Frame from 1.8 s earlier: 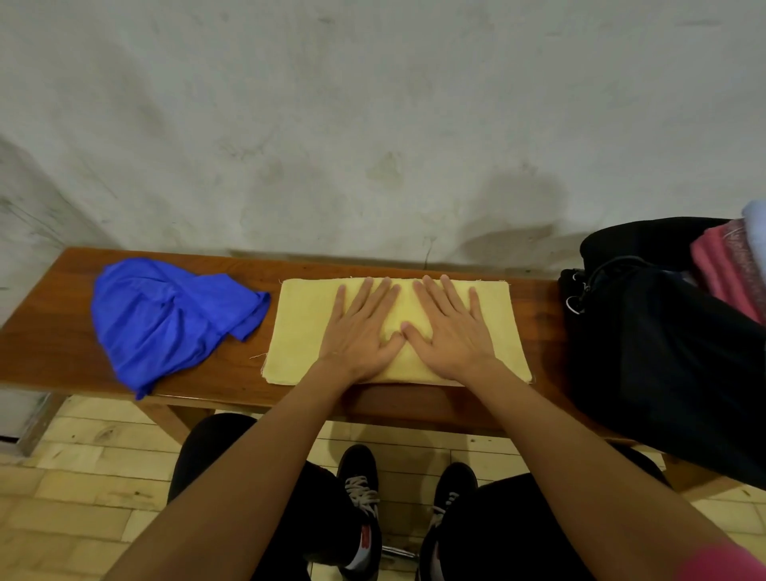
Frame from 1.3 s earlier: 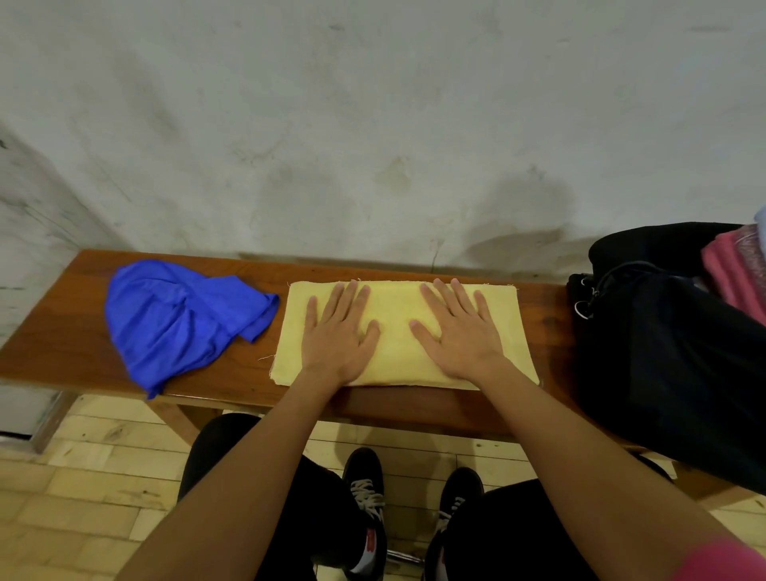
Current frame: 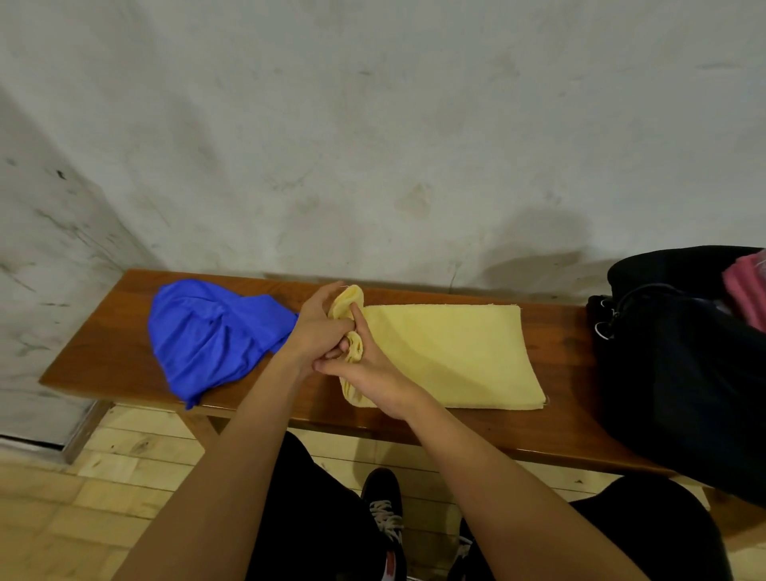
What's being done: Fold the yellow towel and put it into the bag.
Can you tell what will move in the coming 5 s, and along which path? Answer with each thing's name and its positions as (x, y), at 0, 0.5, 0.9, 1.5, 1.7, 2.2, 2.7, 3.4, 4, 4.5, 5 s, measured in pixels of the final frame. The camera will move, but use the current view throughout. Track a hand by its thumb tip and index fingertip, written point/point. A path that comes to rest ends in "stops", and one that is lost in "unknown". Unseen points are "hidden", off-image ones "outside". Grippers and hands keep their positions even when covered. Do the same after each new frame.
yellow towel: (413, 356) (426, 355) (431, 362) (439, 350) (445, 352) (457, 352) (462, 351) (456, 351) (456, 351) (456, 351) (456, 364)
left hand: (346, 331)/(345, 287) (367, 316)/(365, 273) (433, 322)/(432, 271) (427, 311)/(426, 286) (430, 330)/(427, 308) (461, 355)/(442, 310) (464, 350)/(448, 311) (443, 337)/(438, 302) (450, 343)/(439, 305) (446, 352)/(415, 310) (440, 368)/(414, 347)
right hand: (319, 372)/(352, 307) (368, 344)/(358, 336) (433, 336)/(412, 342) (459, 320)/(451, 308) (477, 324)/(471, 311) (507, 337)/(508, 325) (500, 346)/(500, 308) (453, 341)/(476, 307) (473, 342)/(483, 308) (488, 354)/(520, 322) (488, 370)/(504, 352)

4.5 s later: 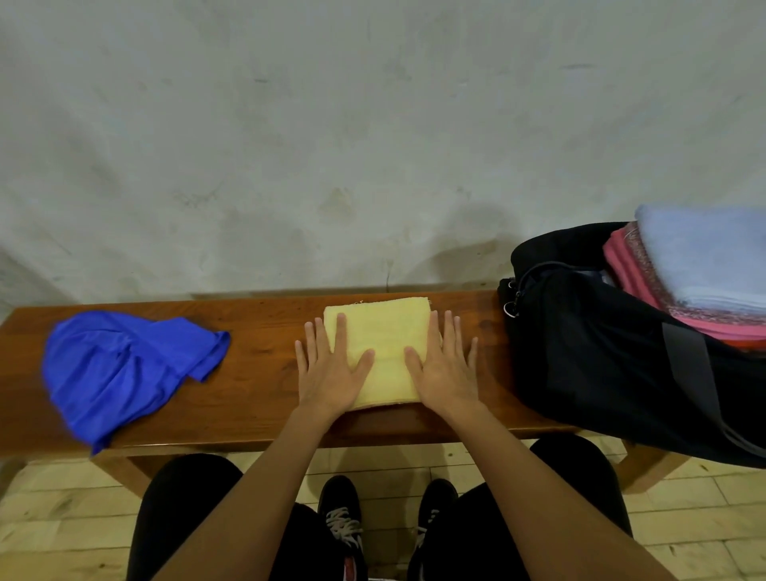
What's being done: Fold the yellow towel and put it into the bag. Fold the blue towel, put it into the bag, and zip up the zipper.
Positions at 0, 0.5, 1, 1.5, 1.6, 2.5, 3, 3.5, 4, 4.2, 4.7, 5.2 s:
yellow towel: (382, 351) (380, 359) (379, 340) (447, 298) (483, 285) (692, 233) (672, 253) (675, 245) stops
left hand: (371, 350)/(338, 312) (366, 366)/(342, 349) (361, 328)/(341, 302) (435, 286)/(434, 233) (473, 276)/(471, 220) (726, 243)/(690, 178) (708, 250)/(674, 204) (695, 263)/(685, 236) (666, 240)/(675, 244) (581, 211)/(593, 227) (366, 233)/(377, 252) (229, 329)/(234, 322)
right hand: (410, 345)/(438, 311) (411, 361)/(425, 341) (418, 343)/(395, 308) (501, 303)/(482, 267) (543, 293)/(525, 253) outside outside/(763, 220) (701, 245)/(699, 221) (681, 215)/(658, 224) (591, 210)/(568, 219) (379, 236)/(360, 248) (224, 309)/(219, 323)

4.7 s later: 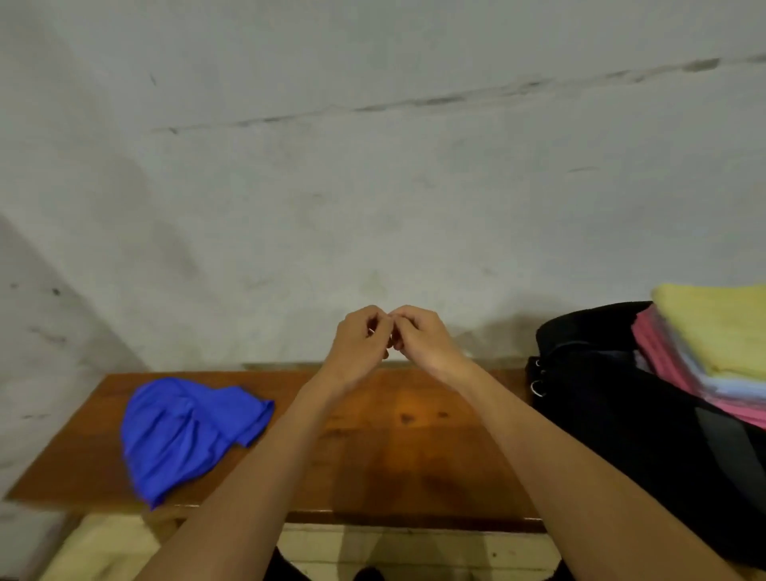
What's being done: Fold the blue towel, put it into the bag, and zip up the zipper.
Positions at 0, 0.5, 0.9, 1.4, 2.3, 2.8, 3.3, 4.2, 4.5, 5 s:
royal blue towel: (186, 431) (186, 431) (189, 433) (216, 431) (289, 421) (335, 405) (326, 398) (349, 449) (347, 452) (342, 435)
left hand: (386, 319)/(395, 335) (269, 402)/(273, 395) (237, 426)/(235, 412) (262, 387)/(264, 396) (339, 397)/(323, 364) (302, 390)/(313, 408) (318, 345)/(328, 362) (251, 436)/(258, 443) (279, 422)/(267, 446) (247, 426)/(254, 436)
right hand: (399, 320)/(382, 330) (266, 383)/(260, 396) (269, 388)/(269, 406) (289, 417)/(295, 399) (351, 370)/(343, 381) (381, 343)/(373, 352) (331, 423)/(327, 391) (390, 434)/(412, 401) (386, 433)/(405, 404) (395, 382)/(424, 361)

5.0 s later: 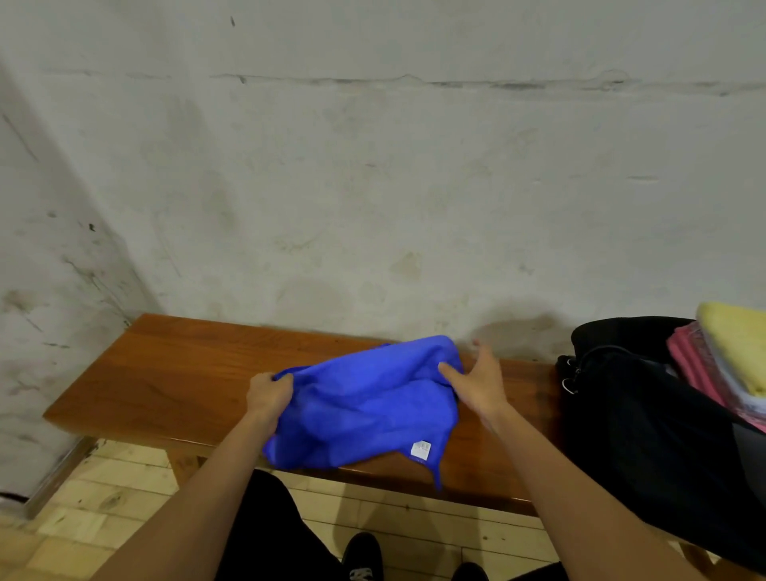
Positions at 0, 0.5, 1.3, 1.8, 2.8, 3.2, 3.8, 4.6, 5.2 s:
royal blue towel: (365, 404) (370, 427) (379, 387) (403, 350) (391, 404) (406, 417) (405, 421) (395, 409) (392, 401)
left hand: (290, 379)/(295, 388) (300, 389)/(302, 399) (321, 325)/(328, 331) (316, 339)/(326, 338) (314, 376)/(315, 391) (308, 323)/(324, 326) (320, 392)/(327, 360) (322, 460)/(325, 452) (297, 463)/(322, 435)
right hand: (439, 359)/(466, 344) (452, 446)/(454, 434) (453, 317)/(451, 334) (474, 349)/(482, 370) (474, 393)/(470, 397) (487, 339)/(488, 349) (493, 399)/(483, 382) (465, 424)/(471, 443) (488, 460)/(475, 444)

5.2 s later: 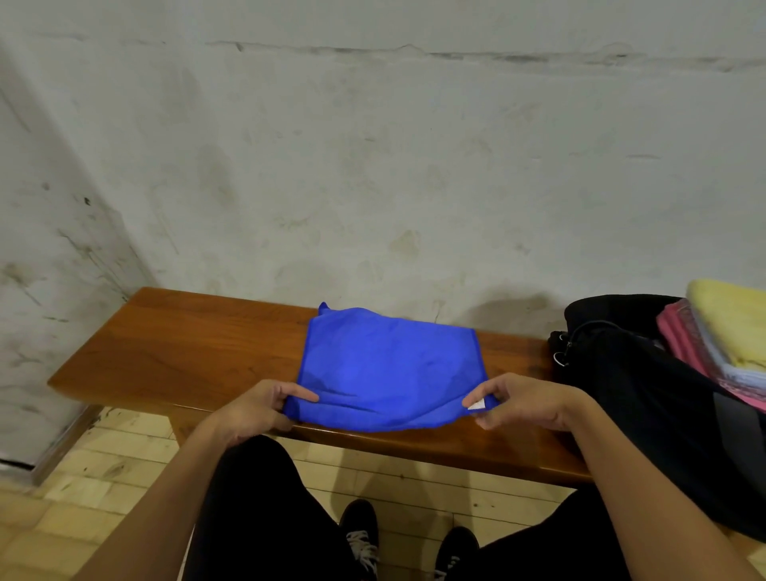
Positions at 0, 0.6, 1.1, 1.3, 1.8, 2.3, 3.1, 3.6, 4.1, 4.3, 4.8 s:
royal blue towel: (389, 371) (397, 400) (390, 381) (389, 377) (393, 370) (396, 366) (395, 362) (400, 294) (392, 353) (391, 370) (392, 372)
left hand: (297, 428)/(321, 402) (301, 461)/(297, 469) (294, 364)/(299, 376) (297, 345)/(305, 353) (309, 321)/(313, 328) (319, 310)/(318, 314) (317, 317)/(322, 314) (308, 263)/(310, 260) (297, 381)/(304, 383) (292, 410)/(296, 411) (295, 416)/(296, 417)
right hand: (479, 426)/(468, 412) (514, 481)/(492, 482) (474, 356)/(482, 381) (470, 349)/(492, 372) (471, 325)/(473, 336) (472, 322)/(473, 333) (459, 320)/(468, 320) (488, 263)/(493, 268) (485, 398)/(483, 390) (482, 419)/(479, 411) (482, 424)/(478, 416)

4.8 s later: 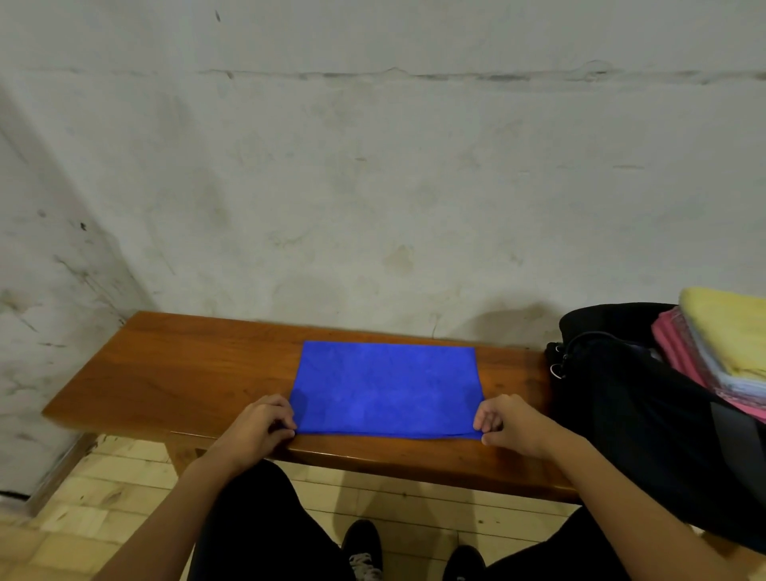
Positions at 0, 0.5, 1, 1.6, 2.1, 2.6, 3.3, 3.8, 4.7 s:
royal blue towel: (388, 389) (387, 390) (387, 390) (387, 390) (387, 390) (387, 392) (376, 400) stops
left hand: (291, 438)/(292, 440) (295, 438)/(297, 431) (294, 429)/(298, 431) (295, 429)/(298, 432) (292, 433)/(298, 436) (294, 434)/(294, 437) (308, 445)/(300, 440) (375, 386)/(370, 353) (320, 381)/(293, 356)
right hand: (480, 440)/(475, 432) (483, 435)/(482, 430) (472, 436)/(472, 426) (476, 422)/(470, 410) (489, 433)/(481, 434) (486, 465)/(483, 447) (408, 436)/(417, 389) (382, 380)/(388, 349) (415, 381)/(432, 348)

